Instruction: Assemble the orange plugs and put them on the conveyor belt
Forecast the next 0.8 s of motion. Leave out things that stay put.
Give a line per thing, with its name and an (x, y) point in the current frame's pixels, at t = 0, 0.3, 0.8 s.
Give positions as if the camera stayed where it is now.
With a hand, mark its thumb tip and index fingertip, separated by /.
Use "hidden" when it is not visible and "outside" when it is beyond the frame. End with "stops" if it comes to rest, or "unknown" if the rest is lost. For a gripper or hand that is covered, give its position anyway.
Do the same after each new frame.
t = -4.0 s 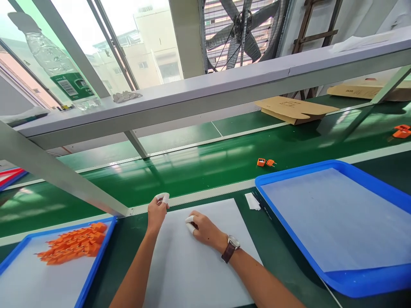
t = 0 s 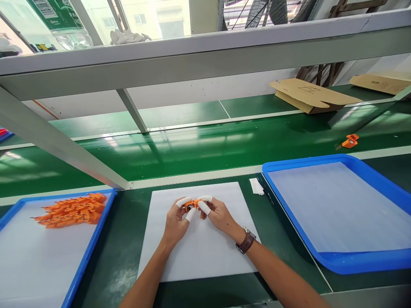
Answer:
right hand: (201, 203)/(196, 201) (198, 211)/(194, 205) (202, 207)/(198, 202)

